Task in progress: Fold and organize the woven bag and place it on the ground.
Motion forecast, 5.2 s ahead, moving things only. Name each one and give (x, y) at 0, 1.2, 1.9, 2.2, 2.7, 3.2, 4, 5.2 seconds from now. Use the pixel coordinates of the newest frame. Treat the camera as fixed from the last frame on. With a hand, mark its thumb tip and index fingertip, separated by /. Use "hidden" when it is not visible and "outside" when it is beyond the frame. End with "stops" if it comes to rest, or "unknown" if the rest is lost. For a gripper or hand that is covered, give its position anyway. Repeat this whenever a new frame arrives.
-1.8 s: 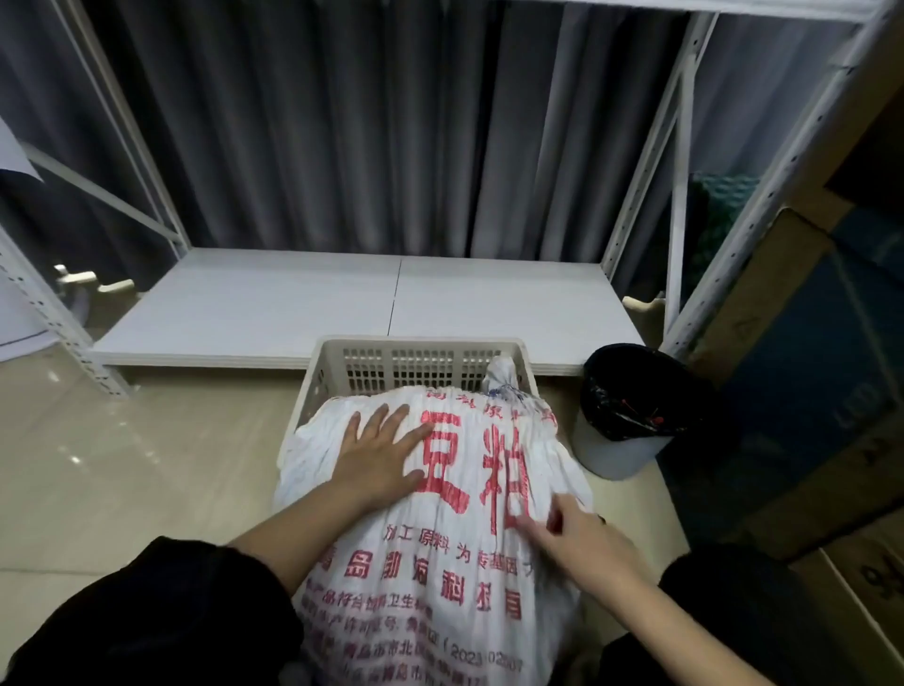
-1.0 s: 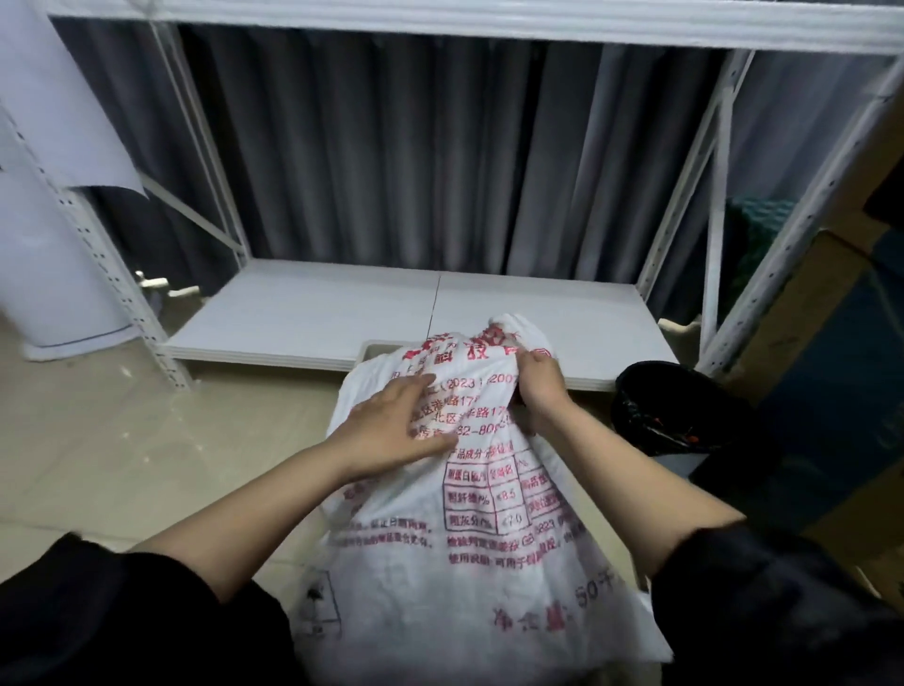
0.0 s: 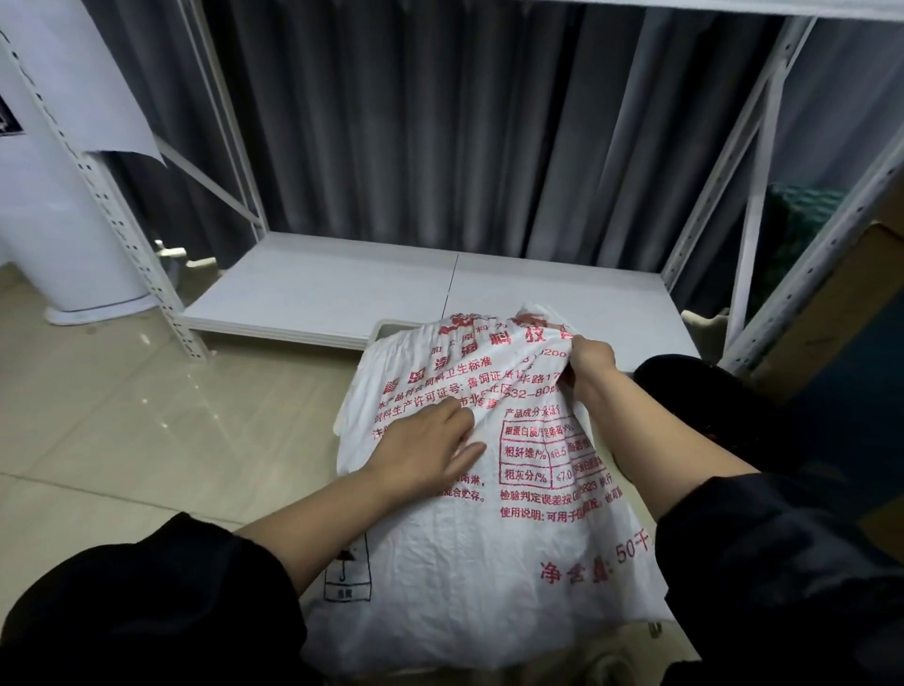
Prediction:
white woven bag with red and blue print: (477, 495) (481, 523) (478, 486) (464, 485) (466, 473) (484, 416) (479, 398) (477, 320)
left hand: (482, 441)/(462, 428) (469, 486)/(489, 439) (469, 376)/(460, 354) (435, 411)/(421, 418) (399, 416)/(394, 439) (411, 254)/(416, 272) (439, 290)/(412, 265) (390, 189)/(398, 195)
right hand: (564, 347)/(555, 348) (531, 592)/(575, 600) (550, 357)/(532, 361) (545, 335)/(538, 329) (551, 316)/(539, 315) (552, 435)/(546, 370) (555, 387)/(560, 385) (612, 226)/(604, 229)

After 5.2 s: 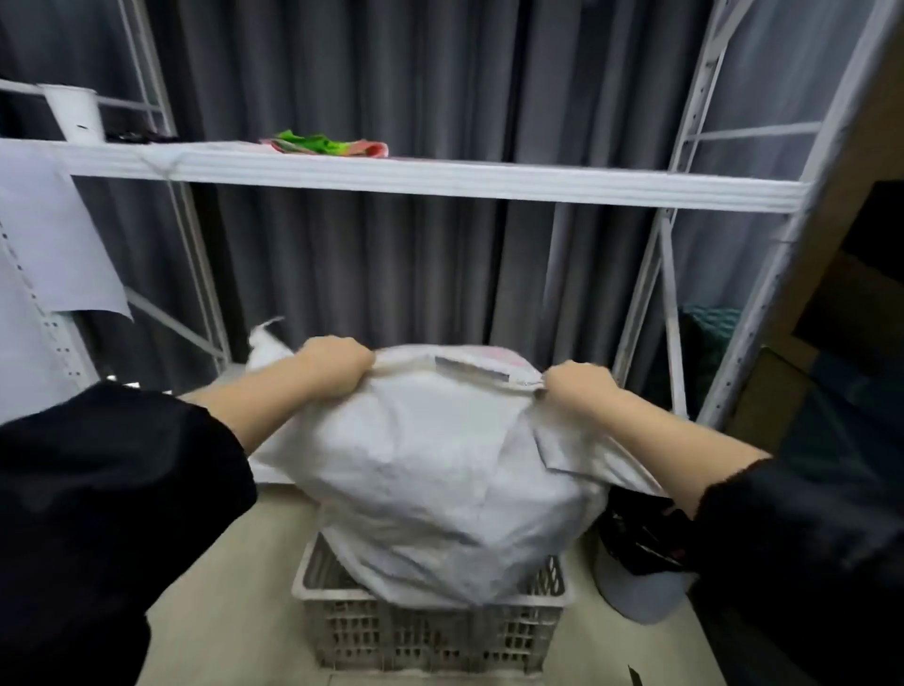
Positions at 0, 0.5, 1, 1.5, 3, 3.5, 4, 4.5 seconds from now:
white woven bag with red and blue print: (441, 467) (443, 433) (440, 460) (441, 486) (431, 425) (437, 466) (442, 477) (449, 479)
left hand: (356, 354)/(363, 356) (328, 293)/(341, 295) (370, 367)/(399, 357) (377, 439)/(368, 368) (330, 282)/(341, 273) (416, 377)/(400, 356) (404, 397)/(408, 394) (398, 449)/(403, 383)
right hand: (551, 375)/(546, 375) (557, 319)/(554, 328) (541, 374)/(527, 352) (513, 444)/(517, 386) (560, 321)/(546, 304) (558, 400)/(531, 405) (514, 452)/(517, 426) (515, 439)/(514, 412)

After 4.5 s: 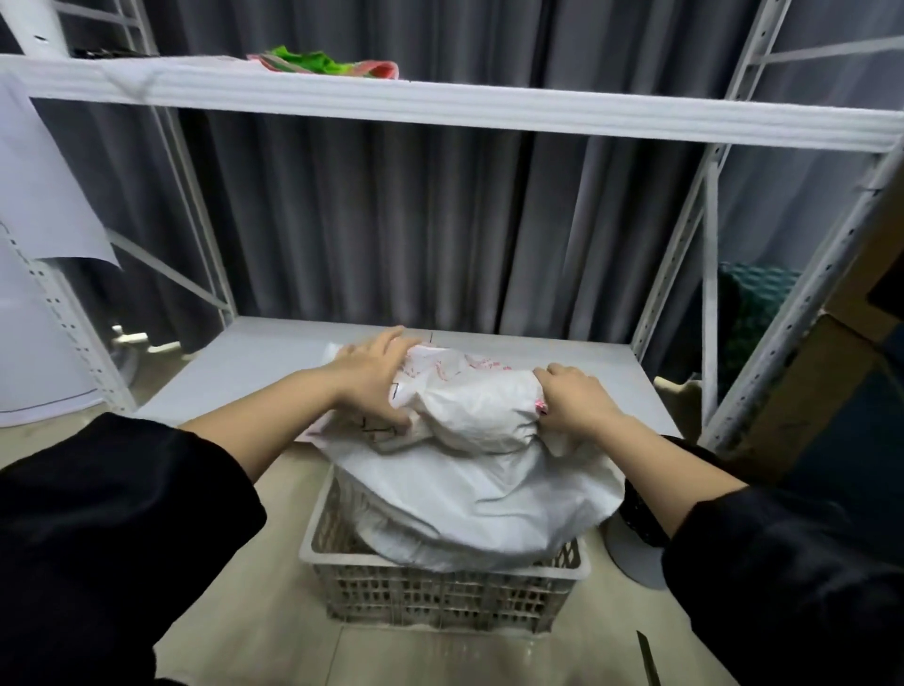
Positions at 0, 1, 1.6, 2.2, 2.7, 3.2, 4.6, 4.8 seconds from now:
white woven bag with red and blue print: (463, 455) (453, 384) (456, 423) (467, 446) (461, 458) (461, 405) (490, 437) (483, 435)
left hand: (408, 423)/(414, 348) (325, 227)/(329, 208) (417, 313)/(403, 301) (423, 377)/(423, 349) (379, 439)/(378, 386) (360, 295)/(357, 288) (426, 390)/(438, 335) (397, 375)/(420, 347)
right hand: (537, 413)/(537, 383) (573, 250)/(567, 220) (574, 302)/(558, 293) (518, 418)/(507, 342) (553, 424)/(549, 396) (572, 308)/(565, 289) (571, 452)/(566, 405) (570, 419)/(566, 311)

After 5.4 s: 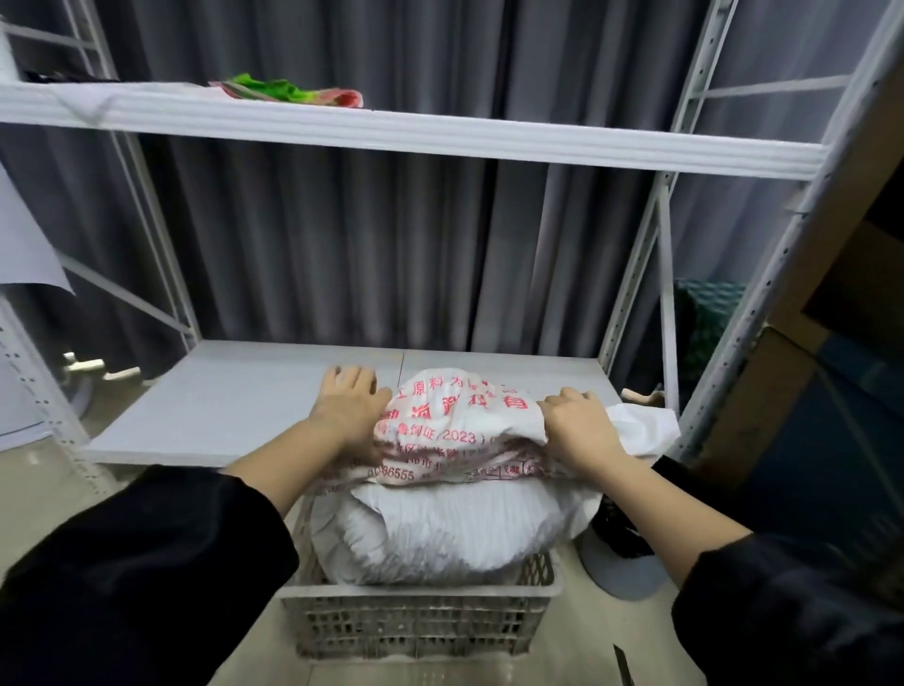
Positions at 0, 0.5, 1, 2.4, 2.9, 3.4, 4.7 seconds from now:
white woven bag with red and blue print: (455, 471) (445, 427) (444, 400) (451, 475) (444, 373) (436, 338) (257, 268)
left hand: (385, 457)/(383, 397) (367, 354)/(357, 334) (367, 319)/(333, 286) (389, 414)/(381, 392) (348, 282)/(329, 259) (336, 239)/(290, 193) (91, 241)/(61, 142)
right hand: (551, 440)/(547, 427) (543, 347)/(551, 338) (549, 318)/(558, 292) (532, 429)/(531, 403) (546, 295)/(548, 266) (541, 252)/(547, 211) (422, 283)/(458, 223)

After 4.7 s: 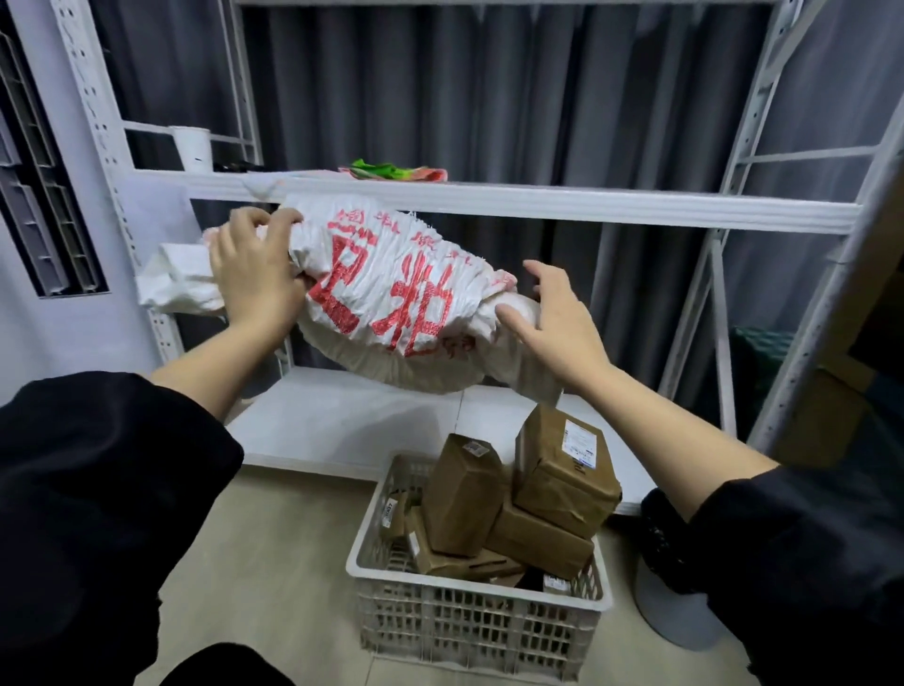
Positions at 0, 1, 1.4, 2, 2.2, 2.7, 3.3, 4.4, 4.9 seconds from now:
white woven bag with red and blue print: (388, 294) (271, 376) (265, 424) (243, 460) (231, 478) (181, 473) (223, 475) (272, 437) (223, 435)
left hand: (294, 275)/(290, 218) (177, 311)/(194, 317) (250, 299)/(269, 323) (100, 328)/(104, 328) (112, 308)/(125, 310) (128, 290)/(124, 303) (166, 316)/(159, 329) (45, 334)/(22, 349) (83, 320)/(86, 327)
right hand: (498, 306)/(524, 267) (327, 346)/(314, 356) (286, 306)/(269, 335) (395, 267)/(397, 278) (300, 358)/(324, 304) (306, 327)/(301, 317) (297, 332)/(310, 337) (356, 271)/(343, 281) (351, 292)/(389, 319)

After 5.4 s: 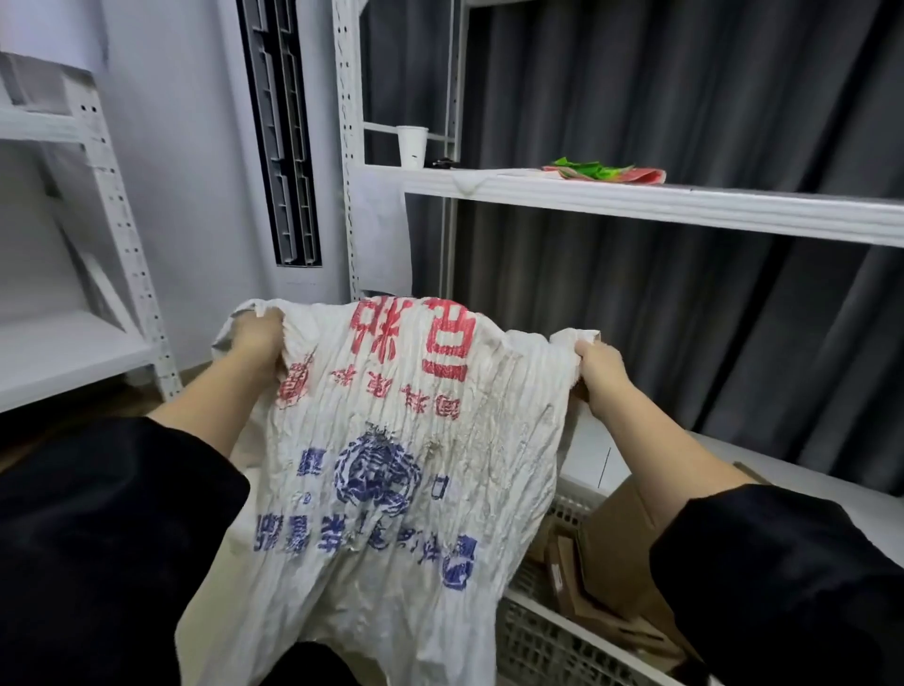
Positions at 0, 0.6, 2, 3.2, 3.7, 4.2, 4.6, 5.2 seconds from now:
white woven bag with red and blue print: (395, 467) (382, 450) (373, 451) (411, 419) (386, 415) (387, 430) (396, 467) (393, 473)
left hand: (275, 310)/(284, 323) (230, 293)/(250, 295) (240, 266)/(239, 263) (253, 272)/(258, 271) (247, 290)/(212, 281) (304, 307)/(291, 261) (410, 331)/(409, 262) (408, 339)/(368, 274)
right hand: (575, 353)/(565, 346) (589, 340)/(600, 357) (566, 361)/(563, 357) (599, 331)/(603, 303) (570, 334)/(577, 319) (535, 339)/(538, 337) (446, 307)/(446, 314) (430, 266)/(408, 275)

